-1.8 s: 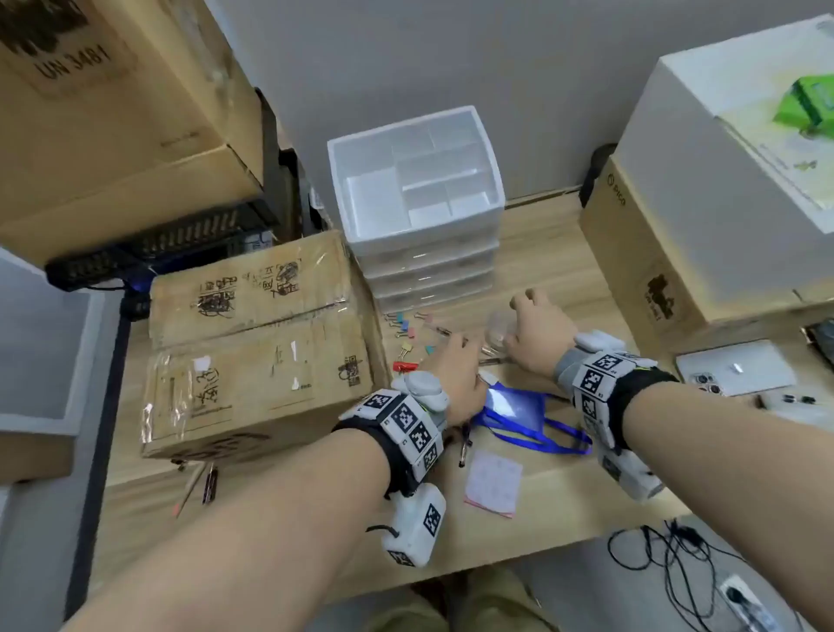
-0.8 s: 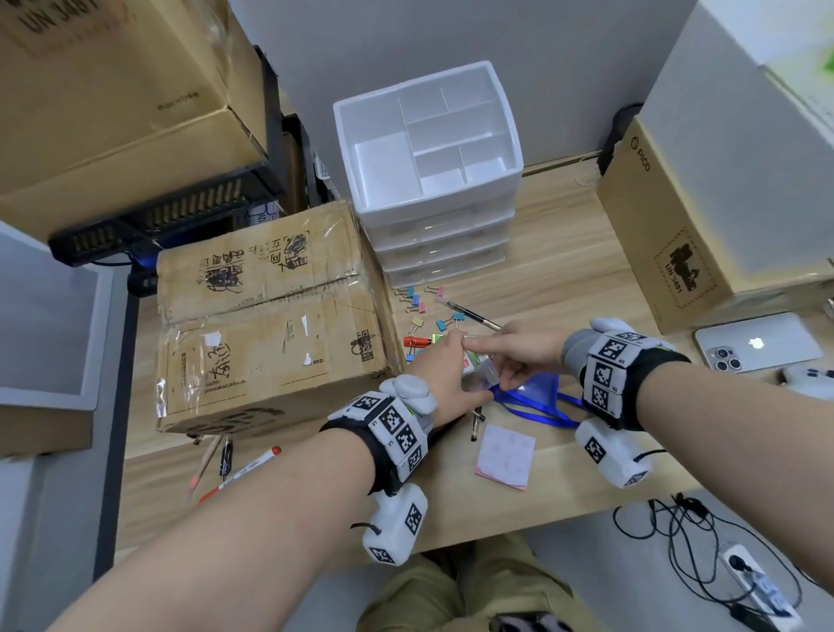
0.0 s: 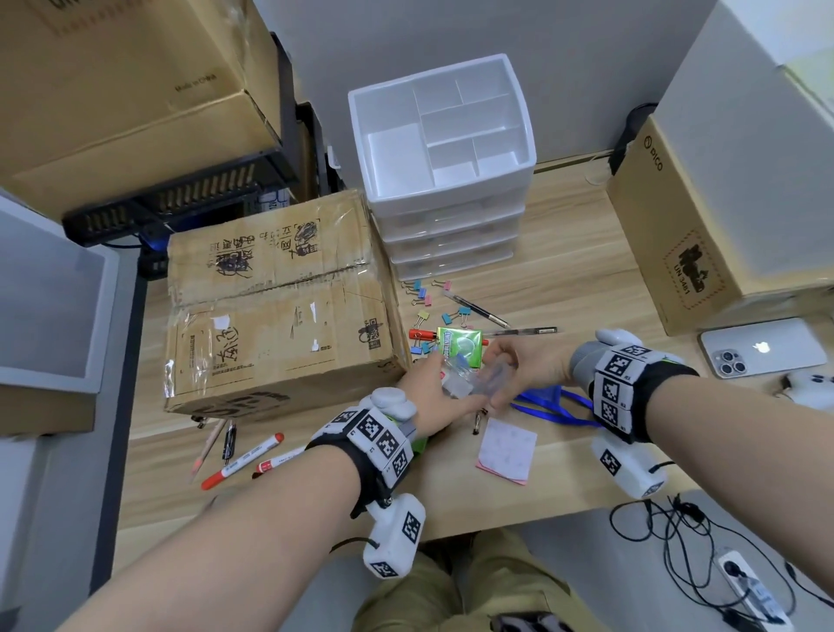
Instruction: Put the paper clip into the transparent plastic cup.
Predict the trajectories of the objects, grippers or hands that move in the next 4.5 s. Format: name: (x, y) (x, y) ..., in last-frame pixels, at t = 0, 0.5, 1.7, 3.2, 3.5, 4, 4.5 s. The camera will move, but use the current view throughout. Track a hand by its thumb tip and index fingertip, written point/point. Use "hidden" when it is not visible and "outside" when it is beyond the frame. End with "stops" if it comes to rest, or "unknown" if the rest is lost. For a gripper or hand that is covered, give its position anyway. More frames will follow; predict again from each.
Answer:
transparent plastic cup: (472, 381) (456, 392) (418, 412) (426, 409) stops
blue binder clip: hidden hidden hidden (460, 378) (450, 375) (429, 403) (423, 406)
left hand: (491, 398)/(454, 370) (481, 398)/(461, 371) (431, 443)/(422, 395) (443, 436)/(429, 395) (455, 440)/(432, 401) (453, 442)/(429, 402) (443, 444)/(423, 402)
right hand: (493, 406)/(486, 368) (468, 432)/(463, 378) (468, 380)/(452, 354) (475, 384)/(474, 377) (463, 391)/(460, 378) (481, 371)/(458, 378) (489, 401)/(475, 373)

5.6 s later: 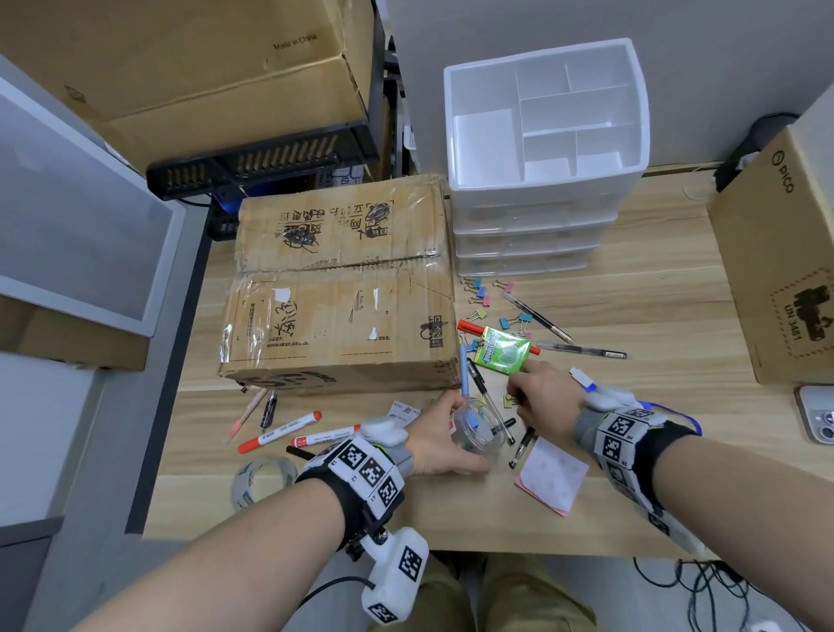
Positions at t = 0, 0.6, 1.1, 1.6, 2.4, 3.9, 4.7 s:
transparent plastic cup: (477, 427) (462, 429) (461, 426) (467, 421) (457, 423) (436, 426) (438, 428)
left hand: (493, 468)/(472, 414) (477, 465)/(458, 412) (475, 463)/(457, 411) (484, 465)/(462, 410) (470, 465)/(455, 407) (451, 463)/(433, 406) (453, 465)/(436, 406)
right hand: (525, 403)/(515, 394) (530, 405)/(518, 397) (533, 407)/(521, 401) (502, 398)/(506, 386) (530, 394)/(510, 395) (497, 411)/(492, 395) (487, 396)/(495, 397)

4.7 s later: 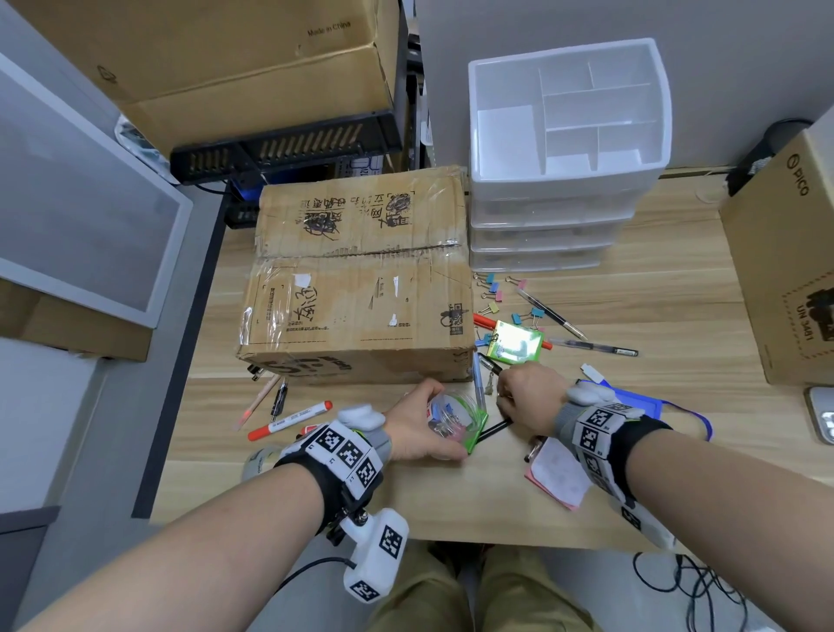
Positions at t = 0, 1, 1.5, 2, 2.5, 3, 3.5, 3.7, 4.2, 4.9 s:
transparent plastic cup: (451, 418) (450, 422) (453, 419) (468, 415) (475, 410) (477, 413) (468, 412) (462, 415) (467, 422) (449, 422)
green gum pack: (515, 344) (515, 344) (515, 344) (515, 344) (515, 344) (515, 344) (517, 344) (507, 345) (518, 384) (524, 390)
small bunch of yellow and teal binder clips: hidden hidden hidden (524, 388) (498, 377) (481, 403) (470, 402) (465, 405) (470, 413) (453, 415)
left hand: (467, 455)/(449, 397) (469, 461)/(449, 403) (469, 455)/(451, 398) (482, 454)/(463, 399) (500, 441)/(478, 399) (499, 439)/(477, 389) (475, 444)/(468, 390) (470, 447)/(457, 389) (482, 455)/(466, 392) (460, 455)/(445, 396)
right hand: (499, 389)/(507, 391) (487, 385)/(504, 387) (495, 394)/(517, 399) (521, 381)/(501, 376) (486, 340)/(486, 365) (486, 347)/(474, 370) (529, 356)/(534, 323) (525, 368)/(522, 343) (534, 417)/(523, 367) (548, 345)/(532, 338)

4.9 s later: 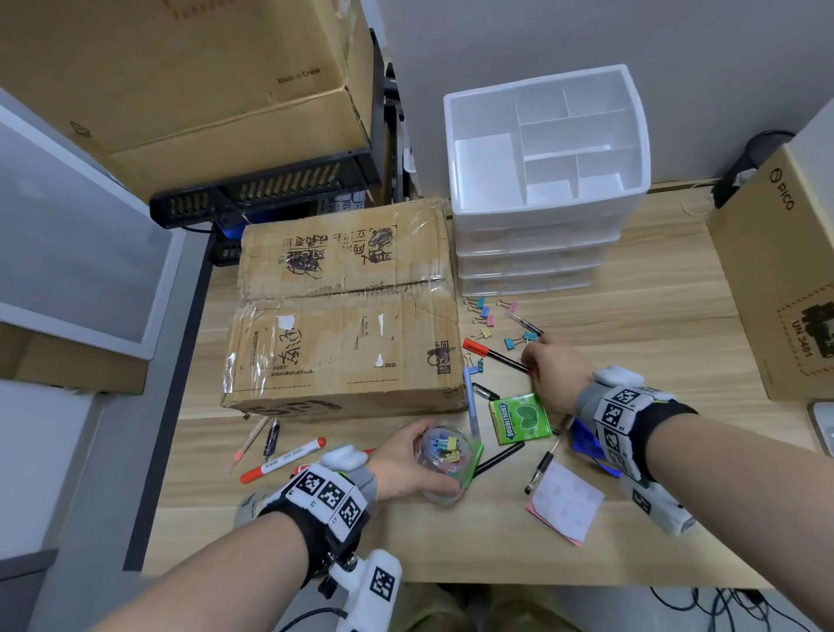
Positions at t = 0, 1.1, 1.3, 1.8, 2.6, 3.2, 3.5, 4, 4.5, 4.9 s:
teal binder clip: (511, 343) (511, 343) (511, 343) (511, 343) (511, 343) (507, 349) (509, 348) (512, 346) (510, 381) (508, 413)
left hand: (456, 493)/(439, 429) (455, 482)/(440, 419) (454, 485)/(435, 420) (452, 488)/(432, 423) (452, 482)/(436, 421) (451, 491)/(430, 430) (449, 492)/(431, 430) (453, 491)/(439, 429) (446, 493)/(439, 435) (465, 493)/(453, 439)
right hand: (542, 369)/(526, 362) (531, 370)/(526, 368) (538, 350)/(531, 344) (539, 337)/(535, 337) (525, 340)/(525, 359) (508, 355)/(514, 344) (504, 347)/(521, 358) (501, 329)/(500, 343) (475, 355)/(495, 372) (497, 377)/(504, 388)

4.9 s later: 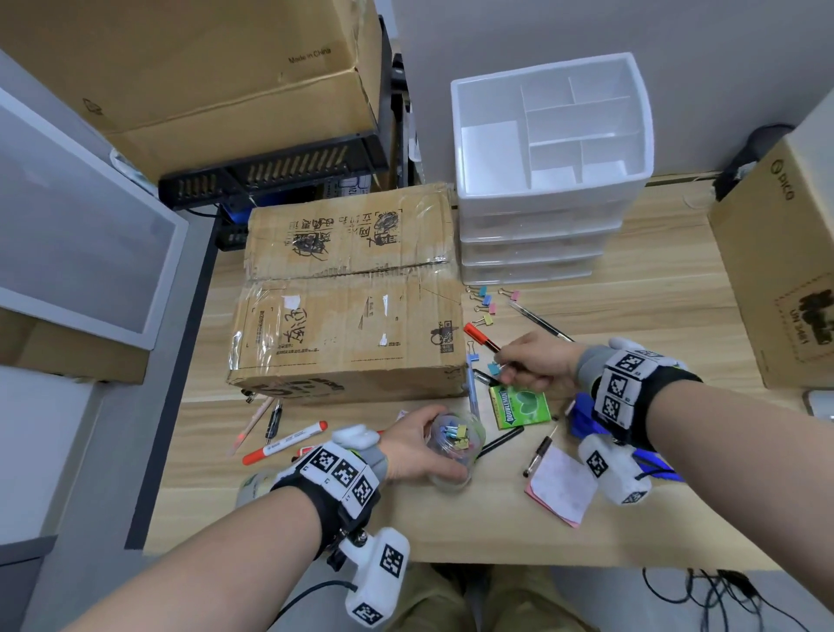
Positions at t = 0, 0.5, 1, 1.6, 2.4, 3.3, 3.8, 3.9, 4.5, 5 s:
transparent plastic cup: (455, 443) (504, 448) (492, 449) (500, 436) (520, 404) (509, 413) stops
teal binder clip: (508, 396) (505, 439) (494, 437) (500, 421) (517, 389) (506, 396) stops
bunch of blue and pink binder clips: (485, 298) (485, 298) (485, 298) (485, 298) (485, 298) (478, 297) (481, 310) (483, 315) (493, 318) (503, 323)
left hand: (465, 473)/(454, 421) (524, 485)/(510, 426) (509, 490)/(498, 431) (514, 473)/(502, 415) (526, 437)/(515, 391) (519, 446)/(508, 396) stops
right hand: (497, 362)/(505, 372) (503, 418)/(512, 430) (502, 397)/(501, 421) (544, 336)/(534, 333) (521, 320)/(510, 311) (497, 324)/(490, 299) (488, 322)/(483, 303) (491, 324)/(488, 307) (491, 330)/(485, 307) (505, 334)/(500, 325)

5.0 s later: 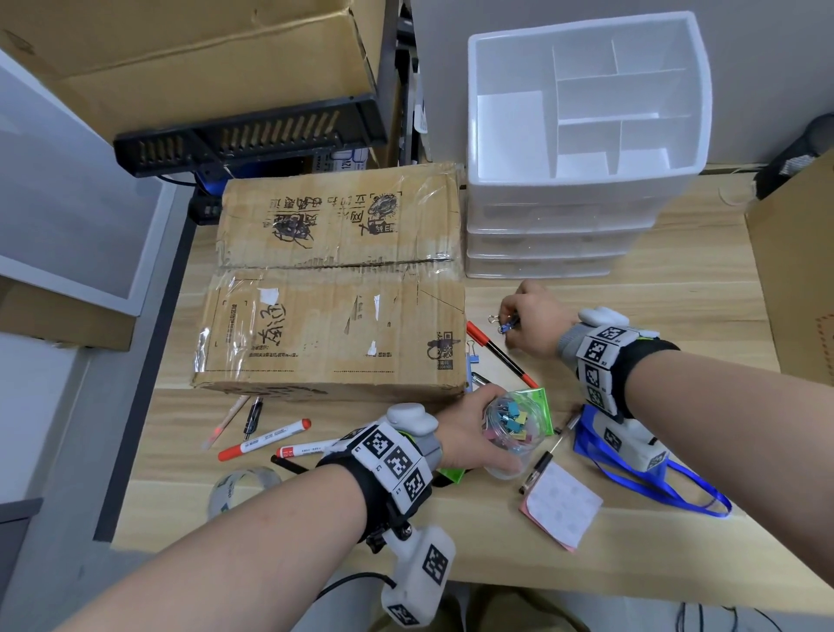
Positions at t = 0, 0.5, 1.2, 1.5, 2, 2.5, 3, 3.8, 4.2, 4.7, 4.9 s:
bunch of blue and pink binder clips: (508, 323) (528, 327) (531, 395) (517, 413) (511, 420) (511, 426) (515, 422) (509, 428) (506, 431) (504, 432) (499, 429)
left hand: (521, 465)/(512, 405) (528, 467)/(516, 408) (540, 451)/(518, 397) (531, 454)/(512, 396) (524, 466)/(505, 409) (532, 476)/(509, 413) (527, 470)/(511, 413) (525, 478)/(509, 416) (518, 478)/(504, 413) (513, 478)/(498, 418) (512, 475)/(497, 412)
right hand: (510, 335)/(505, 325) (533, 336)/(529, 332) (543, 401)/(533, 389) (539, 400)/(511, 397) (555, 314)/(551, 312) (527, 329)/(513, 325) (517, 325)/(514, 299) (521, 332)/(516, 323) (532, 317)/(522, 329) (516, 326)/(495, 320) (493, 317)/(496, 313)

